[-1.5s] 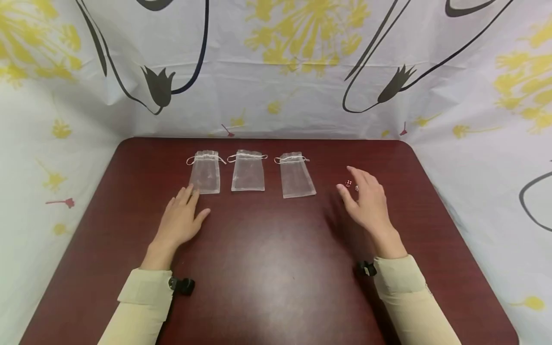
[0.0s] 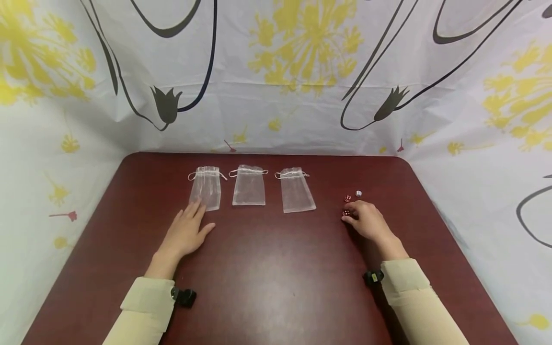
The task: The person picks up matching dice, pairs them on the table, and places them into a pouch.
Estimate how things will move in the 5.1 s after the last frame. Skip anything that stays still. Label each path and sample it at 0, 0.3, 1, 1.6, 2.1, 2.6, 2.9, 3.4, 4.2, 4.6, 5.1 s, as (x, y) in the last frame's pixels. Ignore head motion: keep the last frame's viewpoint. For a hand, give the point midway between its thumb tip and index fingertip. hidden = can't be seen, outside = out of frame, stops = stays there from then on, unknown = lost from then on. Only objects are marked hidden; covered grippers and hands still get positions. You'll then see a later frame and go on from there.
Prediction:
red die: (346, 213) (347, 213) (346, 210) (342, 208) (328, 211) (309, 216) (298, 219) (287, 223) (266, 232) (261, 242) (261, 241)
right hand: (349, 214) (348, 215) (349, 213) (345, 210) (330, 213) (311, 218) (301, 222) (288, 225) (268, 236) (264, 247) (262, 246)

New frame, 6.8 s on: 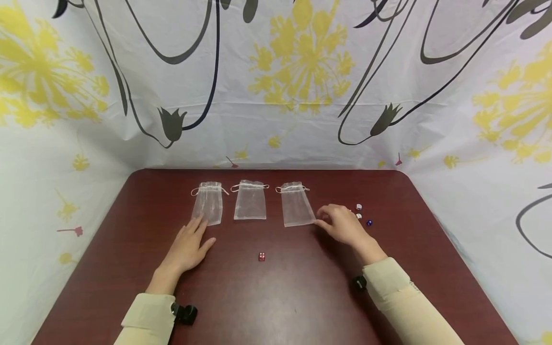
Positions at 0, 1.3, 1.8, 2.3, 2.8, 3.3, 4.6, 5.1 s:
red die: hidden (349, 211) (347, 212) (339, 212) (329, 214) (316, 221) (291, 245) (290, 247)
right hand: (321, 220) (352, 211) (350, 215) (342, 215) (332, 217) (319, 223) (295, 248) (293, 250)

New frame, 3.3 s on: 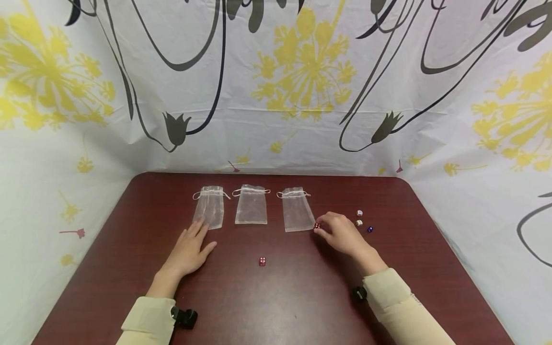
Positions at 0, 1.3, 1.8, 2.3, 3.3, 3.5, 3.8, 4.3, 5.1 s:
red die: (317, 226) (292, 250) stops
sheer white drawstring pouch: (209, 208) (209, 208) (209, 208) (211, 209) (226, 202) (232, 201) (238, 202) (252, 214) (259, 221)
right hand: (320, 228) (296, 252) (294, 255) (293, 255) (292, 236) (293, 231) (290, 224) (284, 217) (282, 221)

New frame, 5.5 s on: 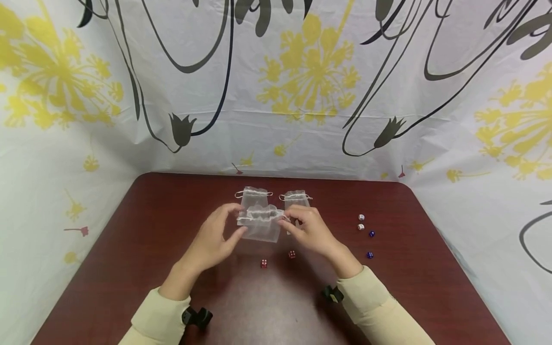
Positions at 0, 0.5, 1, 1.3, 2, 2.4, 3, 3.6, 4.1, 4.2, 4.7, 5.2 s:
red die: (264, 263) (264, 263) (264, 263) (264, 263) (264, 263) (264, 263) (263, 265) (263, 262) (266, 252) (267, 249) (272, 238) (270, 231)
sheer white drawstring pouch: (261, 224) (260, 228) (263, 234) (259, 237) (242, 235) (241, 235) (239, 237) (239, 238) (239, 239) (238, 239) (240, 242) (244, 245)
left hand: (250, 221) (253, 223) (252, 230) (251, 229) (232, 228) (230, 229) (230, 230) (230, 231) (230, 232) (230, 232) (232, 234) (238, 237)
right hand: (284, 224) (283, 227) (280, 228) (274, 233) (272, 253) (270, 254) (266, 260) (266, 266) (268, 256) (269, 253) (274, 241) (273, 235)

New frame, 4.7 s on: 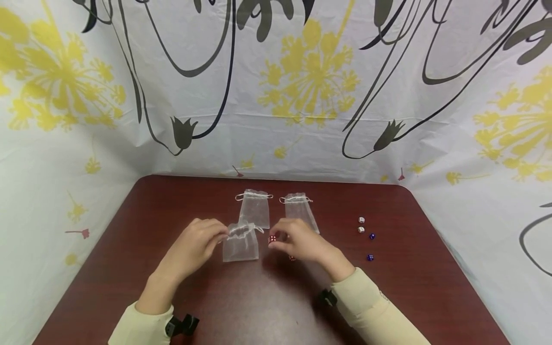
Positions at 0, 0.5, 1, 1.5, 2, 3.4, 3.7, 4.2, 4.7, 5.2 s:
red die: (273, 240) (271, 233) (260, 233) (258, 233) (255, 251) (255, 227) (253, 228) (252, 230) stops
red die: (292, 258) (292, 258) (292, 258) (292, 258) (292, 258) (292, 256) (293, 256) (291, 251) (290, 227) (289, 212)
sheer white drawstring pouch: (241, 243) (244, 246) (254, 247) (253, 247) (250, 239) (249, 213) (247, 214) (246, 216) stops
left hand: (233, 236) (238, 239) (249, 240) (254, 236) (253, 227) (250, 199) (248, 200) (246, 202) (247, 203) (250, 205)
right hand: (274, 243) (273, 237) (262, 238) (261, 236) (271, 223) (293, 257) (294, 258) (293, 254) (292, 231) (291, 215)

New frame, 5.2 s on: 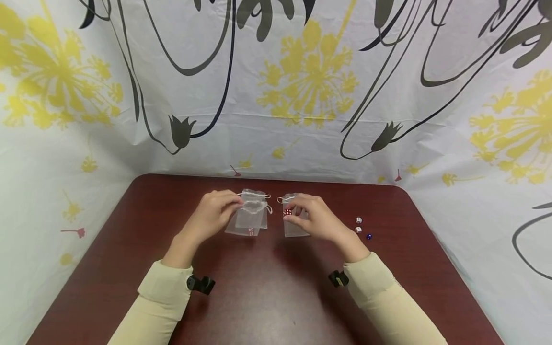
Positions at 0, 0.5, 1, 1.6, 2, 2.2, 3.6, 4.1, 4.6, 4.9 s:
red die: (252, 232) (258, 235) (258, 236) (253, 239) (256, 234) (261, 236) (249, 230) (237, 228) (205, 232) (198, 236)
red die: (287, 212) (273, 201) (266, 241) (261, 241) (263, 236) (268, 237) (256, 233) (242, 231) (211, 234) (203, 239)
sheer white drawstring pouch: (245, 218) (254, 221) (258, 224) (256, 224) (256, 222) (258, 221) (250, 218) (237, 217) (207, 220) (199, 224)
left hand: (248, 205) (258, 208) (263, 210) (259, 209) (255, 206) (251, 202) (224, 202) (202, 202) (174, 206) (165, 208)
right hand: (289, 215) (274, 204) (270, 208) (274, 217) (278, 216) (278, 210) (280, 204) (272, 202) (245, 208) (233, 207)

